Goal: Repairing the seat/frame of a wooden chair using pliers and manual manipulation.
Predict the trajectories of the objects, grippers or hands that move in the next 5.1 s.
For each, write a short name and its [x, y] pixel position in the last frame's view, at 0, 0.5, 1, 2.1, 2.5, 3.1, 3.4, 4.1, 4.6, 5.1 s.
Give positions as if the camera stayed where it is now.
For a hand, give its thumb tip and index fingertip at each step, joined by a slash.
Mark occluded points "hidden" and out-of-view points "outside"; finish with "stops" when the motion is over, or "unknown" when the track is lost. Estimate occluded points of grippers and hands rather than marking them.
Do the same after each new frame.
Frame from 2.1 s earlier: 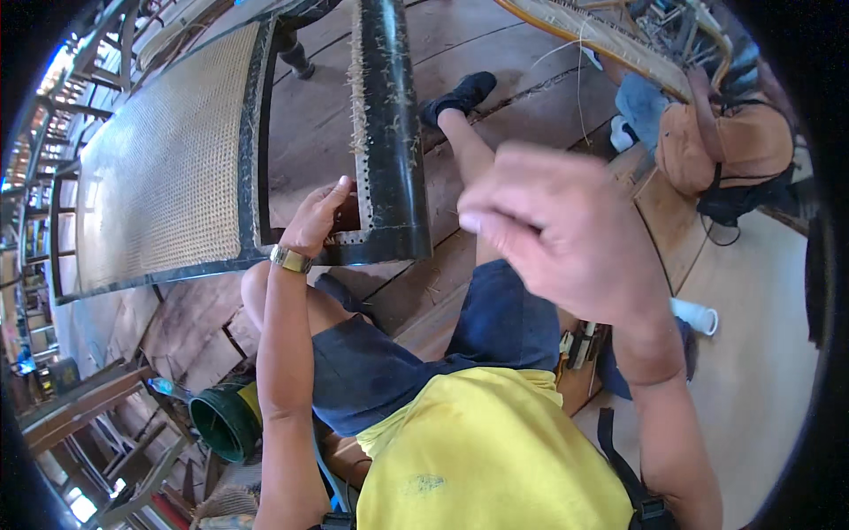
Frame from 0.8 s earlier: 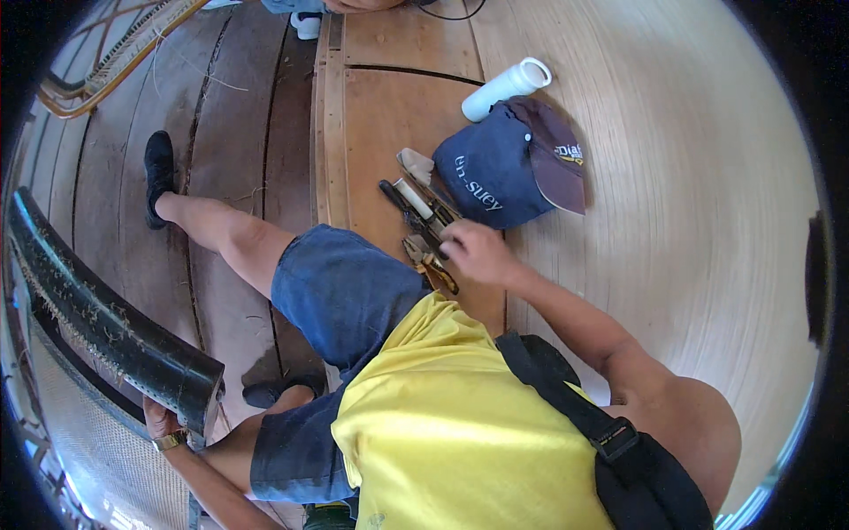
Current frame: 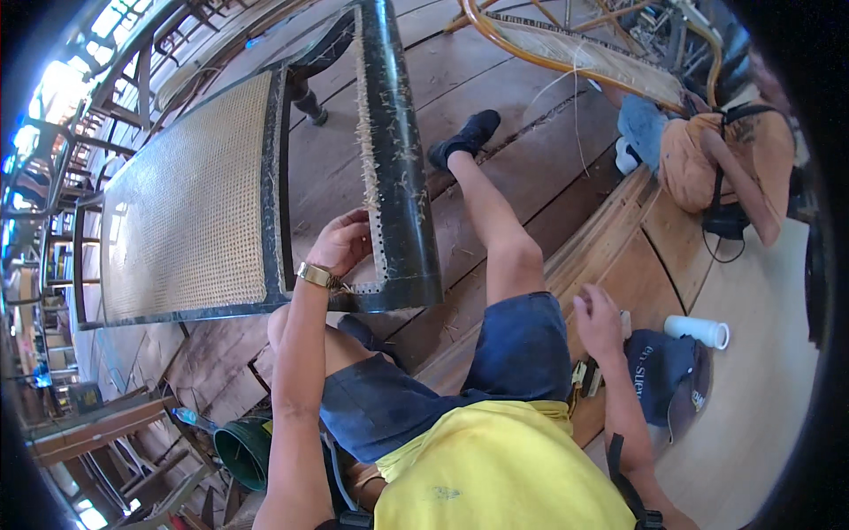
yellow and black pliers: [574, 388] [574, 388] [574, 388] [574, 388] [574, 388] [574, 388] [577, 383] [575, 322] [411, 247] [396, 233]
left hand: [368, 227]/[381, 213] [369, 214]/[384, 208] [380, 210]/[386, 197] [381, 206]/[389, 192] [377, 206]/[382, 200] [366, 205]/[355, 205] [356, 202]/[345, 195] [362, 207]/[360, 205] [365, 212]/[364, 211] [366, 214]/[366, 213]
right hand: [577, 299]/[584, 288] [374, 203]/[392, 191] [392, 209]/[390, 205] [376, 206]/[384, 196] [384, 203]/[391, 200] [608, 299]/[608, 298] [576, 389]/[582, 383] [575, 338]/[568, 317] [424, 257]/[407, 244] [403, 246]/[395, 253]

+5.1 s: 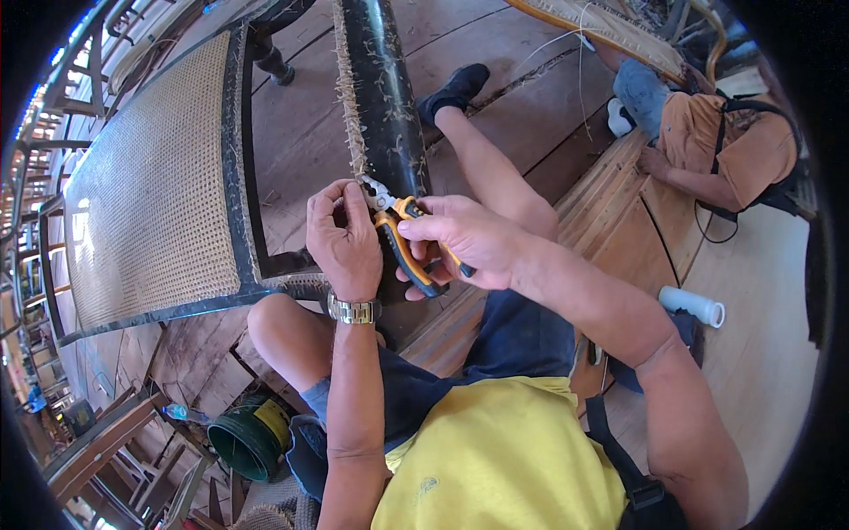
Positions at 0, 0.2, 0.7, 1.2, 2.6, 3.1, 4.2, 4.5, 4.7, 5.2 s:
yellow and black pliers: [395, 216] [394, 216] [400, 208] [383, 261] [393, 206] [392, 211] [424, 232] [392, 209] [390, 209] [402, 195]
left hand: [351, 189]/[350, 187] [351, 189]/[351, 187] [314, 191]/[347, 179] [314, 212]/[365, 208] [386, 183]/[362, 178] [360, 176]/[348, 170] [351, 179]/[357, 173] [348, 191]/[357, 175] [345, 190]/[353, 173] [328, 183]/[340, 172]
right hand: [402, 228]/[392, 236] [401, 222]/[394, 236] [424, 248]/[434, 248] [408, 280]/[409, 256] [411, 209]/[405, 229] [397, 230]/[407, 236] [447, 230]/[433, 257] [410, 214]/[401, 242] [396, 221]/[398, 242] [419, 231]/[430, 224]

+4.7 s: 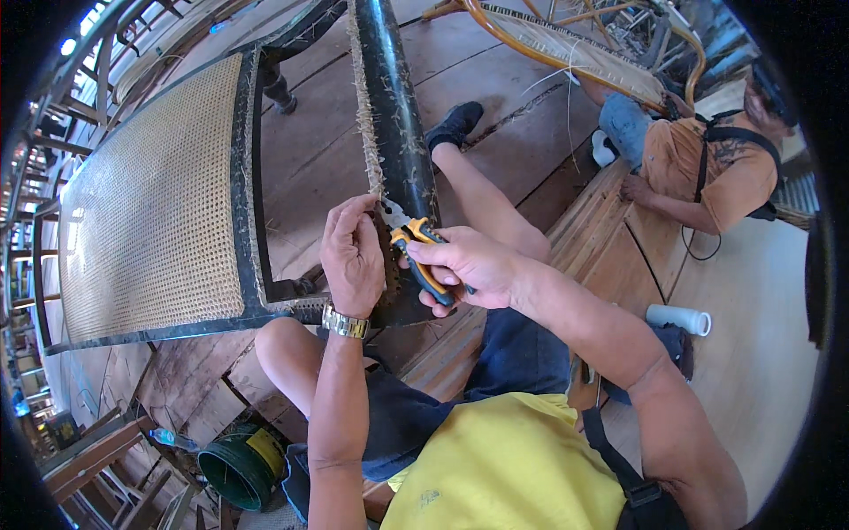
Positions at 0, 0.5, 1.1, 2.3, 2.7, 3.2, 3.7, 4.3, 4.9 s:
yellow and black pliers: [410, 235] [421, 222] [446, 228] [393, 231] [391, 231] [419, 207] [434, 91] [582, 292] [585, 316]
left hand: [361, 217]/[369, 201] [343, 210]/[354, 200] [377, 201]/[360, 191] [377, 203]/[365, 184] [279, 190]/[304, 191] [333, 195]/[352, 197] [363, 197]/[365, 193] [362, 183]/[346, 186] [354, 187]/[343, 182]
right hand: [411, 247]/[412, 267] [432, 257]/[440, 251] [450, 255]/[439, 241] [393, 233]/[369, 260] [378, 258]/[380, 268] [434, 227]/[441, 221] [446, 114]/[449, 123] [579, 295]/[579, 305] [582, 318]/[580, 327]

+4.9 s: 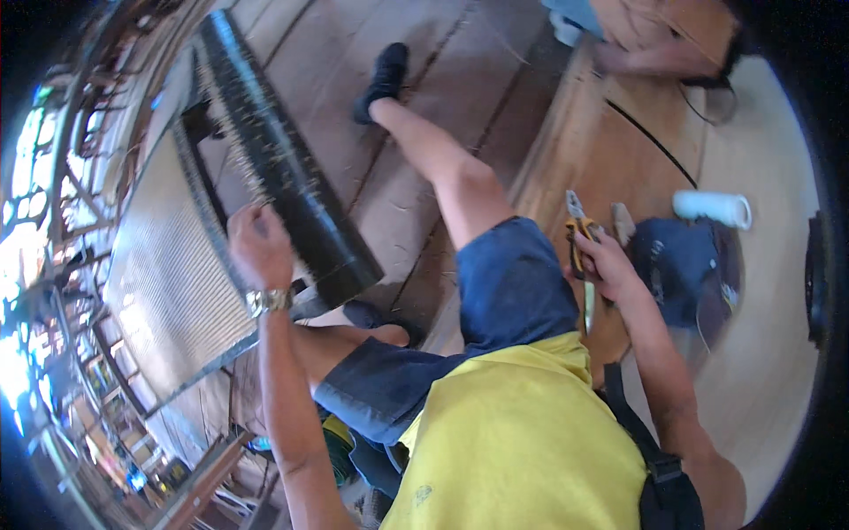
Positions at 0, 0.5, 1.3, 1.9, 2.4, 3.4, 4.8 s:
yellow and black pliers: [580, 228] [579, 232] [588, 264] [589, 263] [592, 264] [300, 230] [289, 206]
left hand: [264, 209]/[257, 208] [279, 206]/[285, 190] [291, 203]/[293, 181] [289, 202]/[297, 184] [299, 203]/[300, 179] [287, 200]/[298, 178] [290, 200]/[296, 182]
right hand: [577, 232]/[577, 243] [579, 243]/[578, 246] [586, 277]/[593, 271] [588, 275]/[593, 270] [584, 271]/[593, 261] [314, 221]/[308, 248] [320, 228]/[318, 212]

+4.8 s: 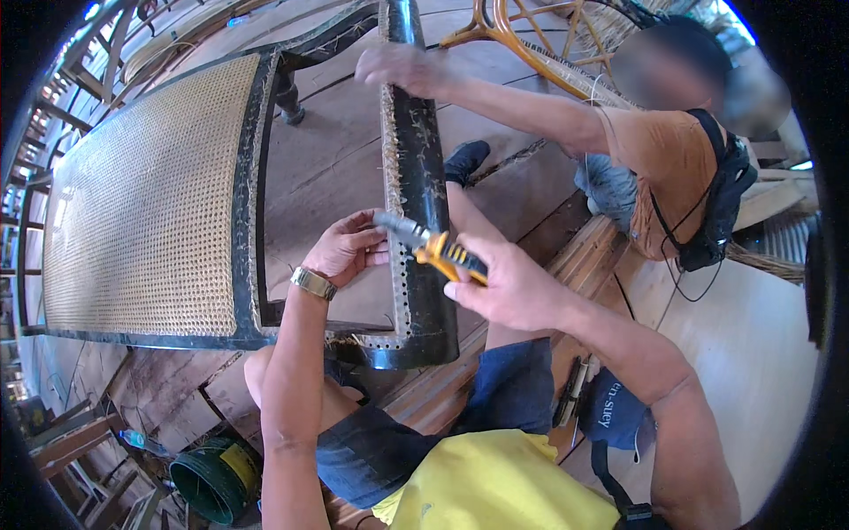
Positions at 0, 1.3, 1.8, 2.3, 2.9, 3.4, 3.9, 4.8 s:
yellow and black pliers: [431, 248] [511, 352] [467, 323] [467, 310] [471, 305] [463, 293] [427, 274] [423, 227]
left hand: [380, 230]/[387, 215] [378, 226]/[386, 216] [381, 213]/[391, 203] [378, 207]/[395, 201] [383, 206]/[380, 208] [380, 211]/[395, 208] [382, 203]/[396, 204] [374, 204]/[384, 204]
right hand: [458, 288]/[462, 273] [522, 375]/[506, 364] [490, 343]/[465, 341] [490, 331]/[473, 347] [492, 329]/[461, 322] [492, 307]/[469, 324] [458, 278]/[436, 297] [439, 238]/[449, 243]

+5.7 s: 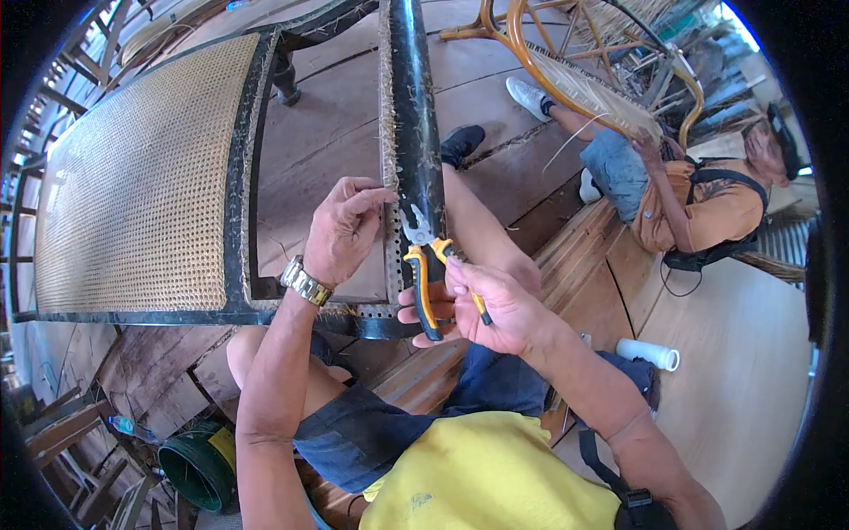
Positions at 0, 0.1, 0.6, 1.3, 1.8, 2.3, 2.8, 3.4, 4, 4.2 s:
yellow and black pliers: [427, 252] [422, 244] [416, 236] [401, 248] [451, 299] [506, 293] [502, 315] [525, 333] [474, 347] [460, 341]
left hand: [370, 209]/[390, 196] [369, 208]/[390, 196] [393, 220]/[383, 188] [364, 190]/[375, 186] [379, 198]/[391, 187] [346, 178]/[345, 175] [372, 219]/[388, 255] [374, 264]/[389, 253] [389, 282]/[402, 254] [387, 282]/[400, 256]
right hand: [455, 255]/[447, 287] [450, 250]/[446, 280] [440, 247]/[445, 273] [396, 283]/[392, 280] [461, 322]/[439, 314] [514, 318]/[493, 309] [512, 336]/[491, 329] [537, 351]/[514, 345] [491, 363]/[465, 360] [479, 356]/[453, 359]

